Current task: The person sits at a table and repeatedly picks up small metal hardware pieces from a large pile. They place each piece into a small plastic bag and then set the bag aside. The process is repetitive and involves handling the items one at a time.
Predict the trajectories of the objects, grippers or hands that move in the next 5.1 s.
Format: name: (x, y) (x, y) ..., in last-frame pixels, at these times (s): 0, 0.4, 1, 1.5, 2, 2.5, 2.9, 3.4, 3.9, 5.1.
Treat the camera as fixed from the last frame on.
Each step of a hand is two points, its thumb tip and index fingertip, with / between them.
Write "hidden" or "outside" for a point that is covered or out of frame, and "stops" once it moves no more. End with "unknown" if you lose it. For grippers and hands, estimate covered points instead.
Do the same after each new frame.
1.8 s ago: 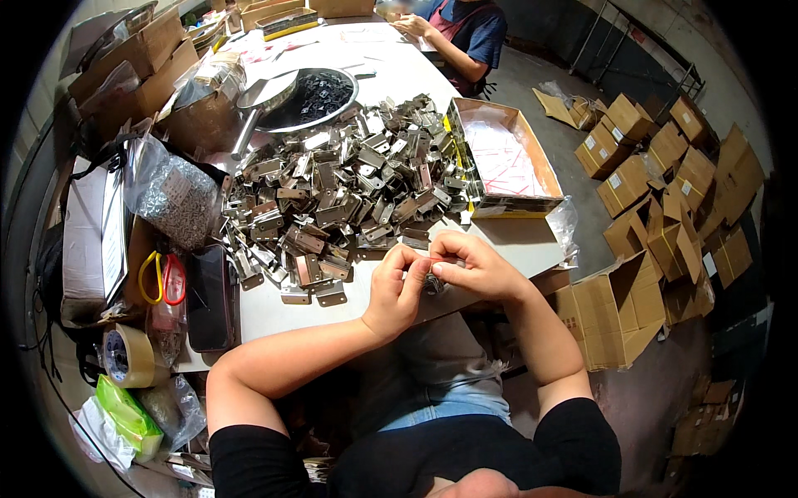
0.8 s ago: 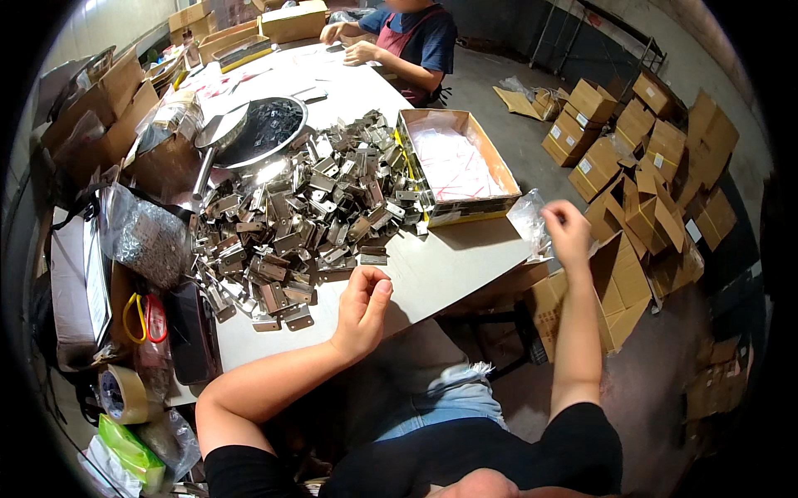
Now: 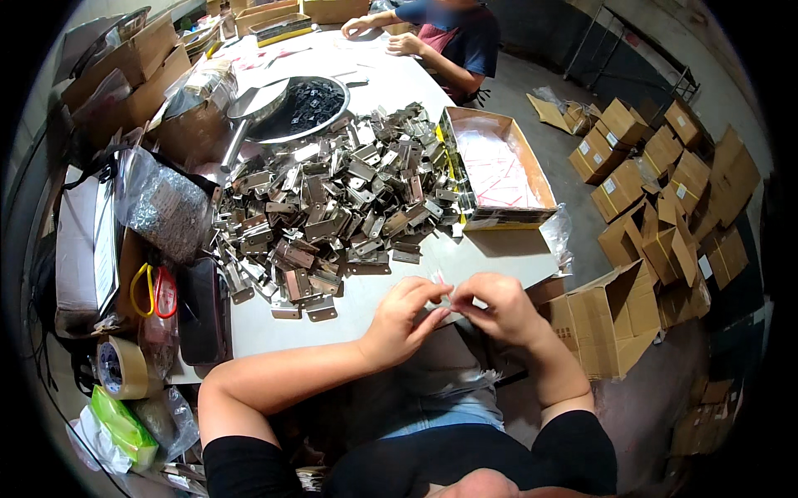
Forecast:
small clear zip bag: (443, 294) (464, 317) (451, 317) (453, 340) (454, 360) (456, 372) (456, 379) (458, 377) (458, 376) (454, 369)
metal angle bracket: hidden hidden hidden hidden hidden (490, 255) (518, 265) (523, 257) (492, 262) (481, 288)
metal angle bracket: hidden hidden hidden hidden hidden hidden (478, 256) (478, 256) (477, 251) (469, 275)
metal angle bracket: hidden hidden hidden hidden hidden (391, 296) (372, 308) stops
left hand: (446, 317)/(445, 285) (453, 323)/(460, 315) (445, 323)/(443, 314) (449, 353)/(460, 322) (463, 382)/(472, 351) (459, 385)/(475, 358) (452, 389)/(472, 365) (455, 390)/(473, 365) (453, 390)/(472, 364) (456, 385)/(472, 357)
right hand: (463, 299)/(461, 290) (476, 316)/(475, 305) (465, 342)/(465, 321) (452, 393)/(445, 360) (403, 231)/(405, 197) (410, 315)/(405, 270) (399, 334)/(384, 279) (520, 271)/(524, 266) (478, 265)/(485, 256) (468, 292)/(481, 281)

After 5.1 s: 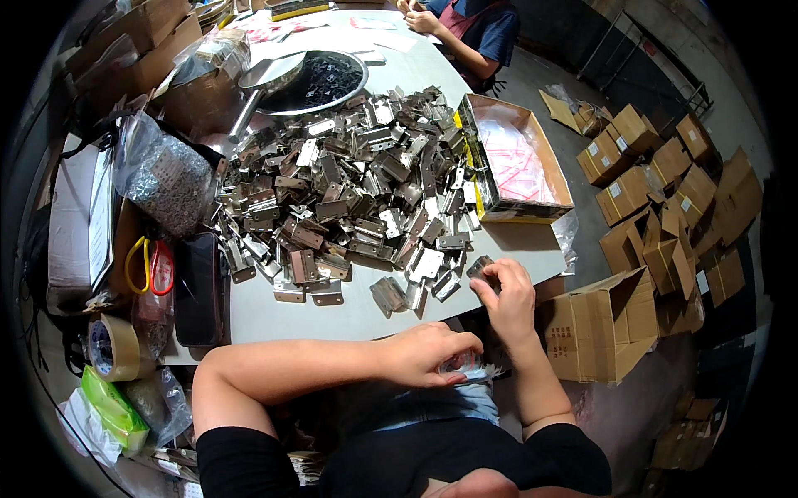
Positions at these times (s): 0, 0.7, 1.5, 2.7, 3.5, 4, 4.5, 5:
small clear zip bag: (459, 362) (447, 354) (456, 353) (456, 352) (456, 368) (455, 370) (444, 399) (447, 392)
metal angle bracket: (479, 266) (449, 345) hidden hidden hidden hidden hidden hidden
metal angle bracket: (445, 286) (445, 286) (418, 286) (449, 347) hidden hidden hidden hidden
metal angle bracket: (388, 295) (388, 295) (388, 295) (388, 295) (388, 295) (388, 312) (401, 315) (409, 308)
left hand: (460, 379)/(478, 351) (465, 379)/(468, 365) (460, 379)/(471, 352) (471, 376)/(480, 354) (459, 397)/(466, 375) (456, 397)/(463, 379) (434, 425)/(449, 405) (440, 415)/(455, 392)
right hand: (477, 284)/(491, 274) (477, 364)/(461, 357) (427, 286)/(425, 273) (462, 346)/(454, 336) (444, 278)/(441, 265) (416, 322)/(417, 312) (432, 340)/(428, 334) (437, 327)/(441, 320)

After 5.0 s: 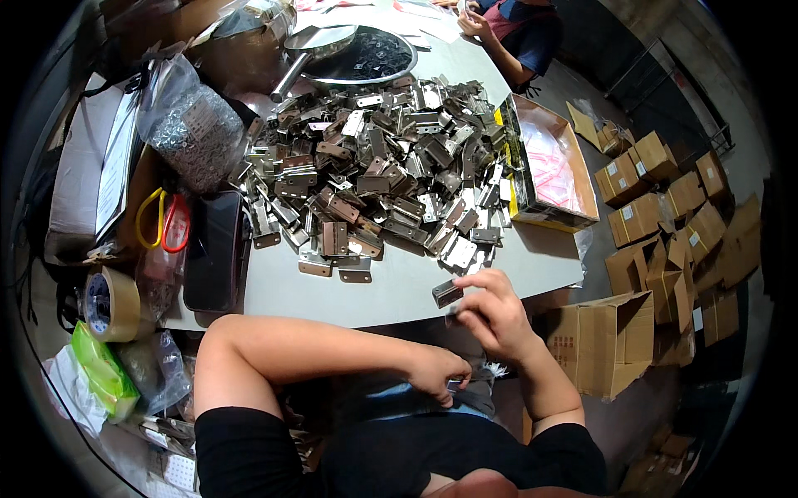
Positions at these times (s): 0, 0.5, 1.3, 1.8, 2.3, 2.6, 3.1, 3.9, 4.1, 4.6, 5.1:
small clear zip bag: (454, 385) (460, 377) (467, 348) (474, 352) (474, 354) (473, 355) (473, 353) (474, 347) (474, 342) stops
metal angle bracket: (446, 294) (479, 299) (470, 343) hidden hidden hidden hidden hidden hidden hidden hidden
metal angle bracket: (460, 253) (460, 253) (460, 253) (457, 253) (454, 274) (453, 281) (442, 296) (474, 340) (477, 332) (486, 321) (486, 331)
left hand: (445, 408)/(462, 386) (456, 403)/(470, 382) (487, 377)/(497, 351) (481, 381)/(490, 357) (479, 381)/(489, 357) (479, 381)/(489, 357) (480, 380)/(491, 356) (483, 371)/(491, 337) (484, 366)/(487, 328) (486, 361)/(487, 317) (488, 361)/(490, 312)
right hand: (459, 317)/(464, 311) (475, 307)/(476, 303) (481, 349)/(475, 339) (467, 267)/(454, 242) (474, 259)/(472, 249) (467, 286)/(468, 280) (456, 304)/(450, 291) (493, 341)/(490, 329) (491, 330)/(491, 318) (495, 327)/(498, 317) (499, 343)/(500, 331)

